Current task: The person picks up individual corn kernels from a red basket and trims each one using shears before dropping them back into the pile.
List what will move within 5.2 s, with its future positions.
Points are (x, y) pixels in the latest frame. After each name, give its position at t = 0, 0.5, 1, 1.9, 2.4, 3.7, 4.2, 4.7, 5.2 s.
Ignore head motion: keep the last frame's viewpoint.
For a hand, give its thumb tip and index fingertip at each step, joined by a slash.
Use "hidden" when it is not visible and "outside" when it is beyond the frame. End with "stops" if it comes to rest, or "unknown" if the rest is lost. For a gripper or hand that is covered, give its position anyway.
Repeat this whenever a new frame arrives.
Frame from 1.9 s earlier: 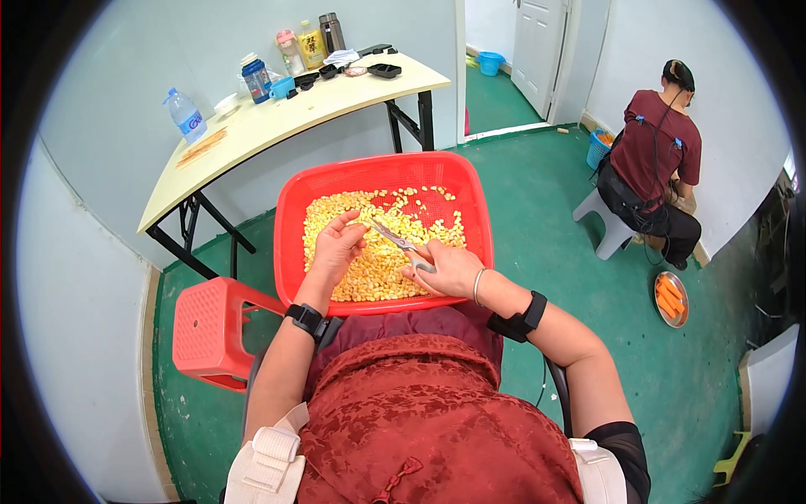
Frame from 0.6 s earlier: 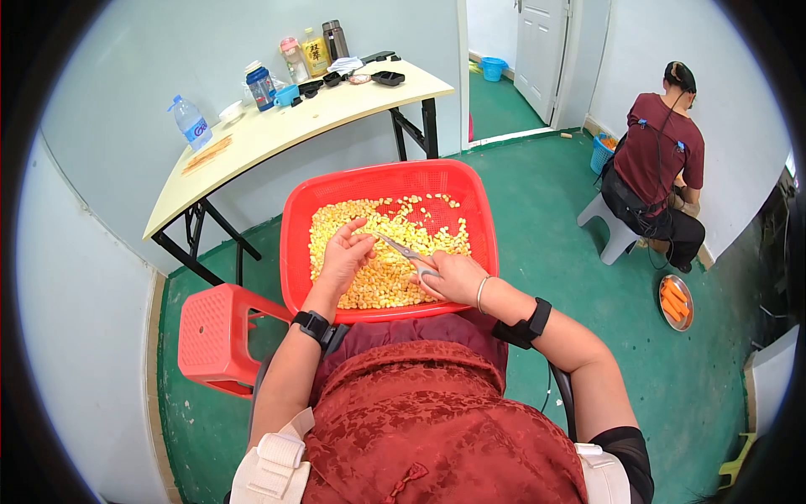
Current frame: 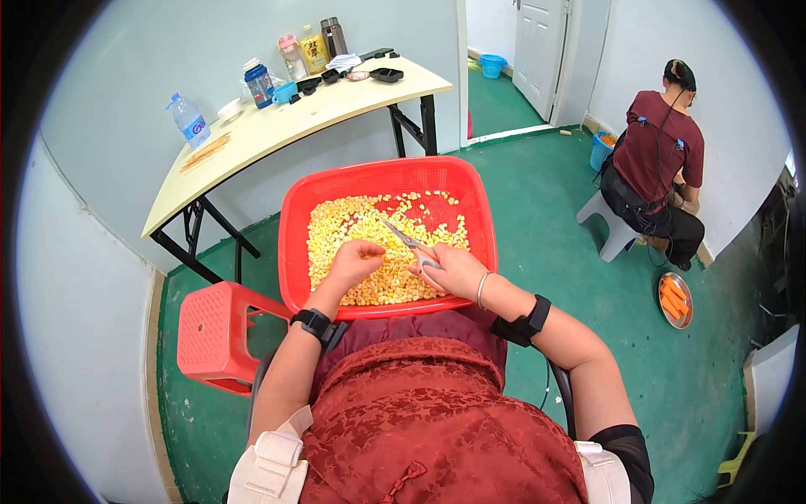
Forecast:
yellow corn kernel: hidden (379, 244) (373, 228) (375, 235) hidden hidden hidden hidden hidden
left hand: (382, 257)/(382, 251) (377, 248)/(376, 245) (367, 232)/(369, 225) (373, 239)/(369, 223) (374, 236)/(369, 222) (371, 234)/(373, 228) (374, 238)/(369, 221) stops
right hand: (419, 264)/(439, 268) (419, 267)/(436, 269) (413, 273)/(435, 264) (421, 278)/(436, 268) (420, 269)/(436, 267) (413, 277)/(426, 263) (414, 280)/(422, 265) (419, 279)/(422, 265) (421, 276)/(424, 265)

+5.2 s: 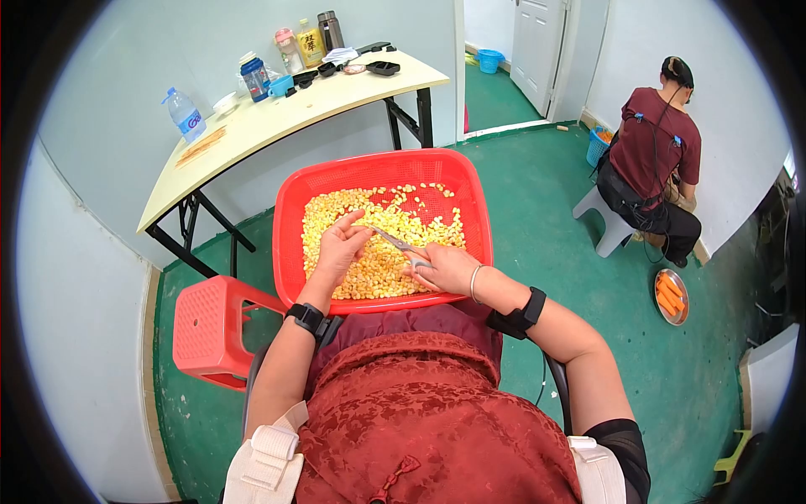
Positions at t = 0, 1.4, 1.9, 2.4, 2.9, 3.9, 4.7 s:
left hand: (369, 230)/(363, 212) (381, 253)/(383, 245) (368, 227)/(369, 225) (368, 229)/(366, 218) (369, 231)/(366, 217) (378, 261)/(376, 254) (364, 226)/(364, 219)

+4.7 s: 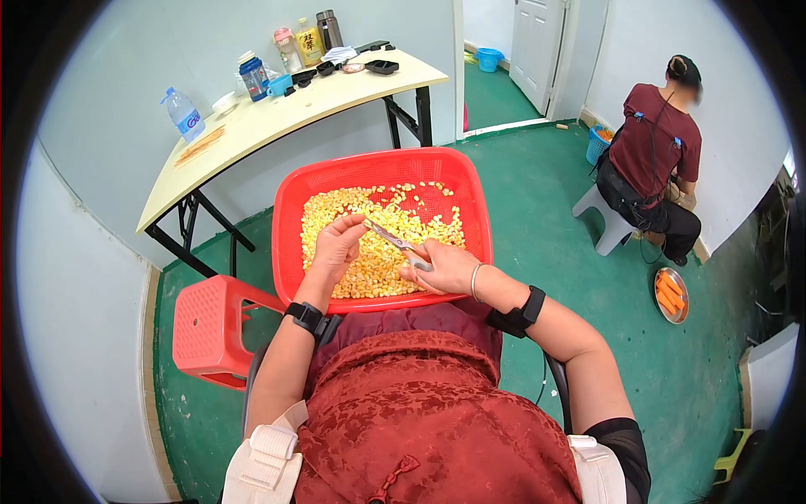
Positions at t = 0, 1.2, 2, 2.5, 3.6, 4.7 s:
left hand: (363, 225)/(363, 219) (366, 226)/(363, 216) (370, 266)/(371, 258) (372, 238)/(369, 235) (369, 233)/(363, 214) (359, 229)/(358, 222)
right hand: (405, 274)/(425, 258) (413, 265)/(429, 263) (415, 258)/(431, 261) (412, 262)/(430, 263) (407, 273)/(411, 258) (412, 260)/(432, 264)

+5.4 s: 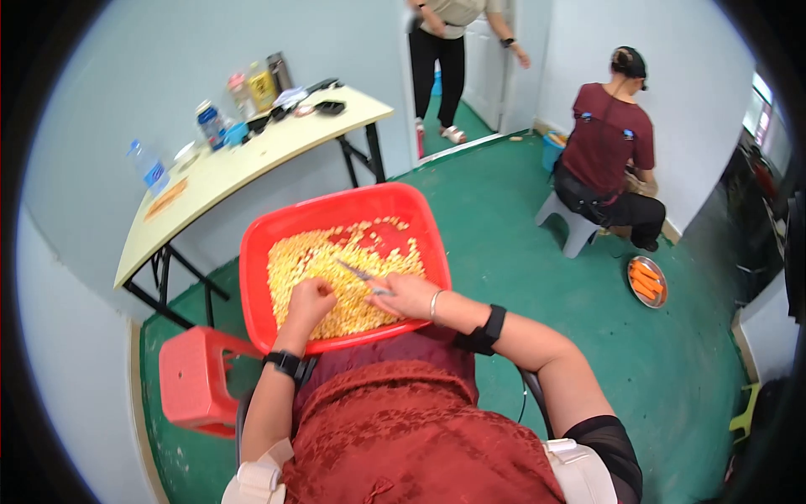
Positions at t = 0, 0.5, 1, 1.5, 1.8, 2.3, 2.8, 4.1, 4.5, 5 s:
grey-handled metal scissors: (366, 277) (364, 276) (367, 259) (369, 256) (359, 275) (363, 271) (359, 280) stops
left hand: (330, 295)/(328, 291) (322, 271)/(321, 267) (314, 268)/(314, 260) (311, 266)/(313, 258) (312, 267)/(313, 258) (314, 265)/(314, 257) (315, 268)/(313, 252) stops
right hand: (373, 299)/(378, 292) (368, 299)/(388, 289) (376, 286)/(388, 281) (375, 284)/(388, 280) (376, 292)/(385, 266) (372, 296)/(377, 268) (372, 299)/(376, 277) stops

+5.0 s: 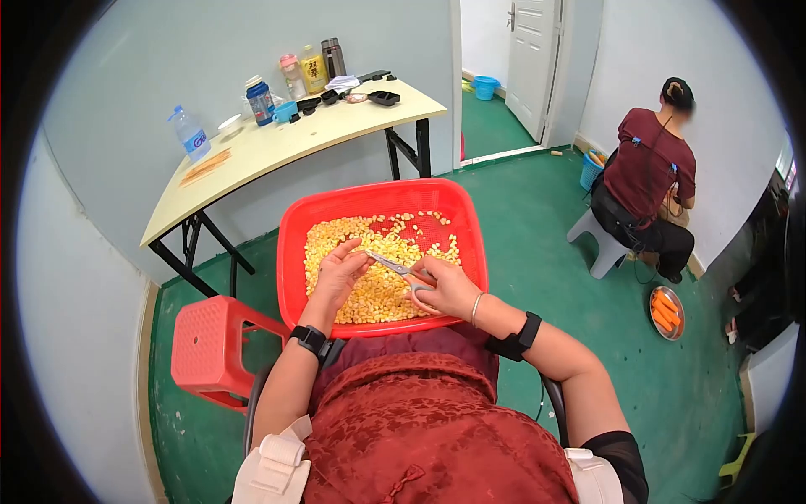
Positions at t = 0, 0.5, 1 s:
grey-handled metal scissors: (403, 271) (405, 271) (411, 253)
right hand: (416, 291)/(419, 273) (417, 290)/(420, 273) (419, 273)/(427, 257)

